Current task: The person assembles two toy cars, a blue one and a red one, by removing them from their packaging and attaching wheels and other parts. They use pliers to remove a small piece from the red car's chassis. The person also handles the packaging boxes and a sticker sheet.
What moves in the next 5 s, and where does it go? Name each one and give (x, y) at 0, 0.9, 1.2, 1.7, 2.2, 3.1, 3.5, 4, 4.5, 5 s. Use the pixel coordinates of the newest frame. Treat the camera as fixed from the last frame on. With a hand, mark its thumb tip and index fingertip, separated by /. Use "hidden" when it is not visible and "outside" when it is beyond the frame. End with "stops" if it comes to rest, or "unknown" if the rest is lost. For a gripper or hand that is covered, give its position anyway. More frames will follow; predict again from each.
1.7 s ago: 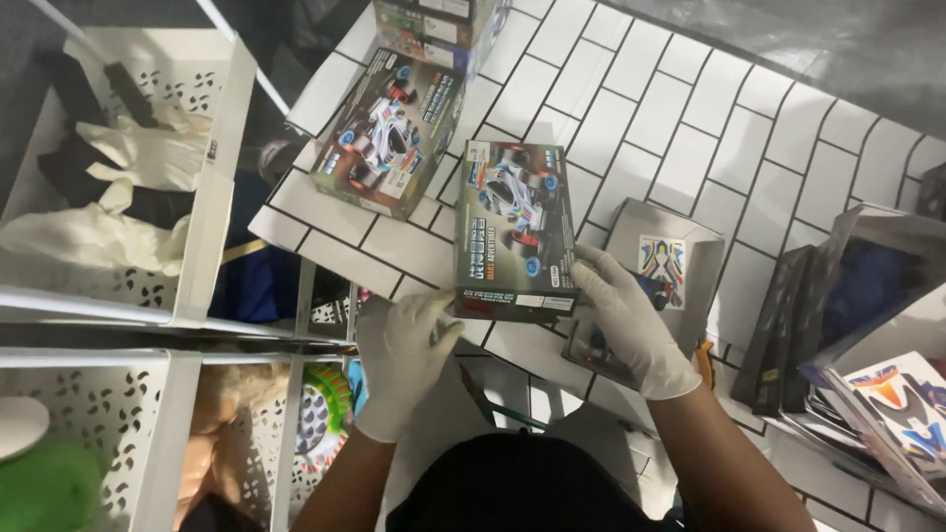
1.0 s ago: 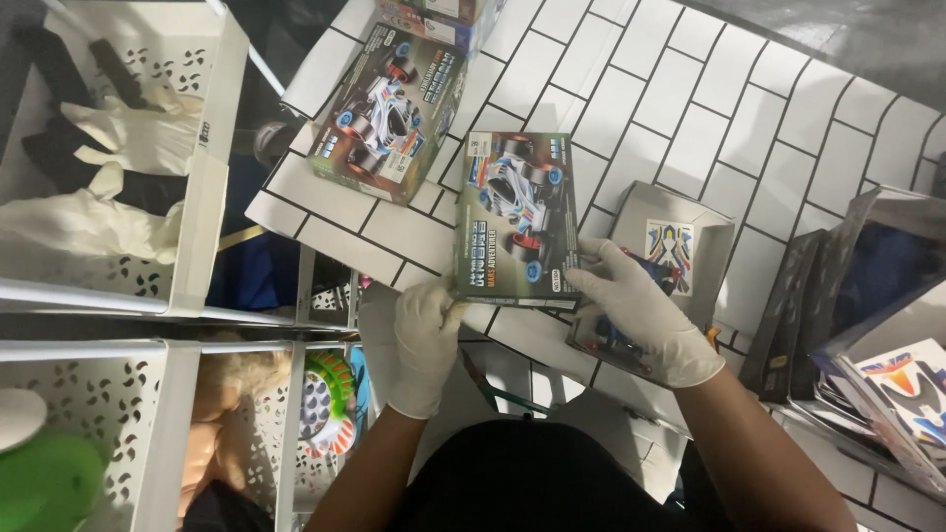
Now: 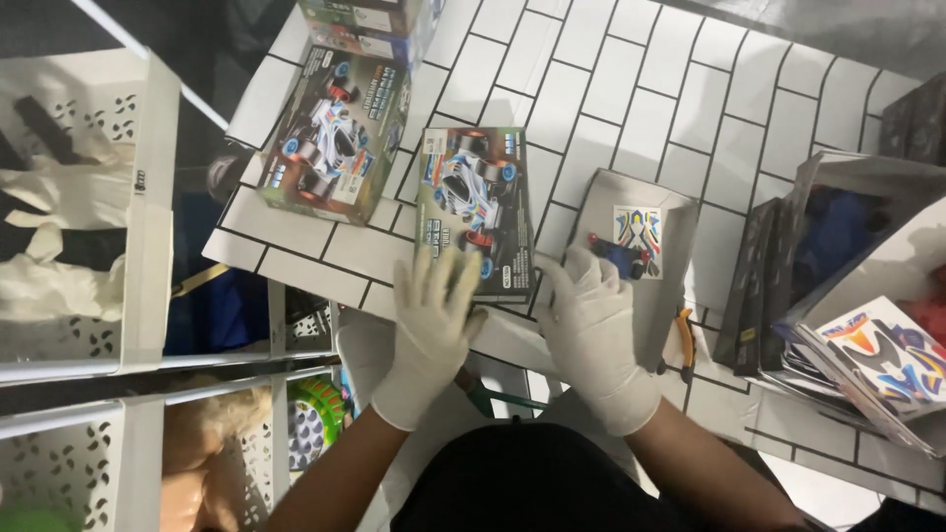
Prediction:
toy race car box: (475, 211) (482, 204) (482, 206) (473, 207) (477, 205) (471, 204) (445, 172) (328, 105) stops
open gray cardboard tray: (636, 266) (636, 266) (636, 266) (636, 266) (636, 266) (636, 266) (636, 266) (636, 266) (636, 266) (545, 270)
left hand: (482, 307)/(474, 254) (498, 293)/(516, 258) (497, 298)/(518, 264) (499, 303)/(522, 253) (511, 301)/(527, 257) (492, 300)/(471, 223) (443, 280)/(400, 209) (304, 202)/(284, 144) (572, 273)/(544, 229) (497, 302)/(488, 284)
right hand: (549, 305)/(543, 269) (538, 303)/(539, 291) (537, 303)/(536, 288) (534, 304)/(533, 291) (534, 294)/(530, 281) (517, 307)/(519, 241) (487, 280)/(494, 221) (382, 217)/(358, 168) (667, 289)/(701, 248) (597, 300)/(598, 255)

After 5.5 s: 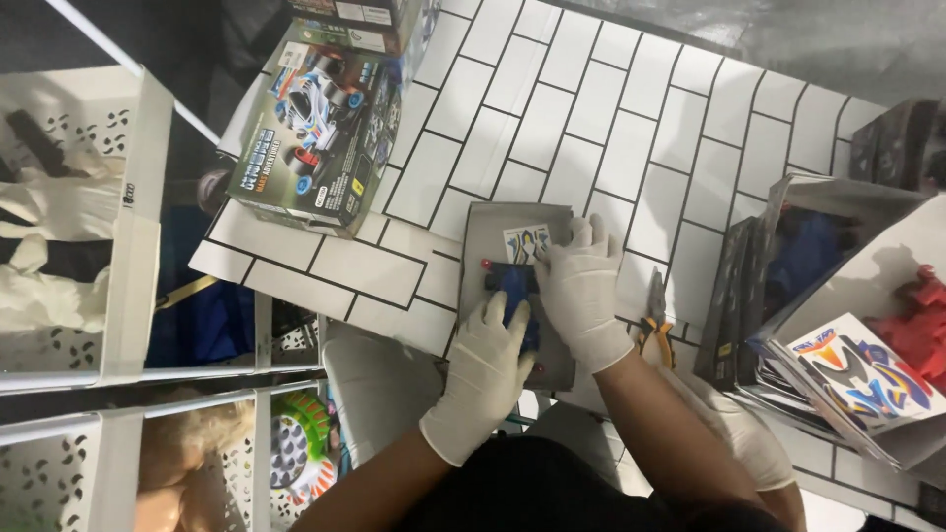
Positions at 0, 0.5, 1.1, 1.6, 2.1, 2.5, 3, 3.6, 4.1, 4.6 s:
blue toy car with black chassis: (514, 303) (513, 297) (513, 315) (514, 293) (515, 291) (502, 297) (490, 274) (496, 279) (483, 277) (481, 279)
left hand: (532, 355)/(526, 306) (531, 352)/(523, 303) (529, 351)/(520, 310) (524, 346)/(521, 298) (530, 297)/(511, 271) (517, 300)/(492, 277) (516, 269)/(507, 256) (525, 286)/(517, 267) (499, 286)/(492, 259) (499, 282)/(487, 257)
right hand: (541, 269)/(550, 266) (539, 268)/(541, 257) (484, 262)/(487, 252) (546, 259)/(539, 238) (543, 257)/(540, 235) (531, 255)/(528, 238) (530, 315)/(536, 308) (551, 303)/(551, 301) (542, 299)/(547, 294) (543, 310)/(540, 294)

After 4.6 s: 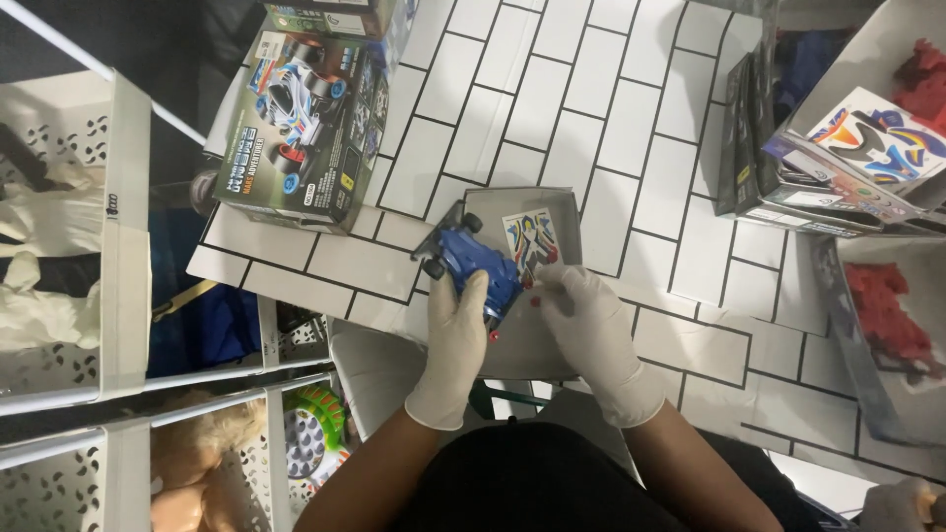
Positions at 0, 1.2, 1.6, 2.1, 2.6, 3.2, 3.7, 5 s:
blue toy car with black chassis: (475, 269) (477, 253) (473, 259) (476, 260) (474, 258) (462, 264) (516, 304) (504, 292)
blue car body shell: hidden hidden hidden hidden hidden (532, 264) (519, 241) (519, 241)
left hand: (490, 274)/(477, 248) (490, 253)/(474, 227) (484, 259)/(465, 237) (493, 262)/(468, 240) (483, 241)/(476, 235) (456, 228)/(449, 234) (502, 268)/(503, 270) (539, 251)/(559, 213)
right hand: (541, 297)/(537, 281) (514, 315)/(522, 305) (531, 297)/(527, 282) (524, 293)/(530, 292) (524, 305)/(534, 265) (519, 309)/(548, 254) (537, 266)/(532, 276) (556, 245)/(547, 249)

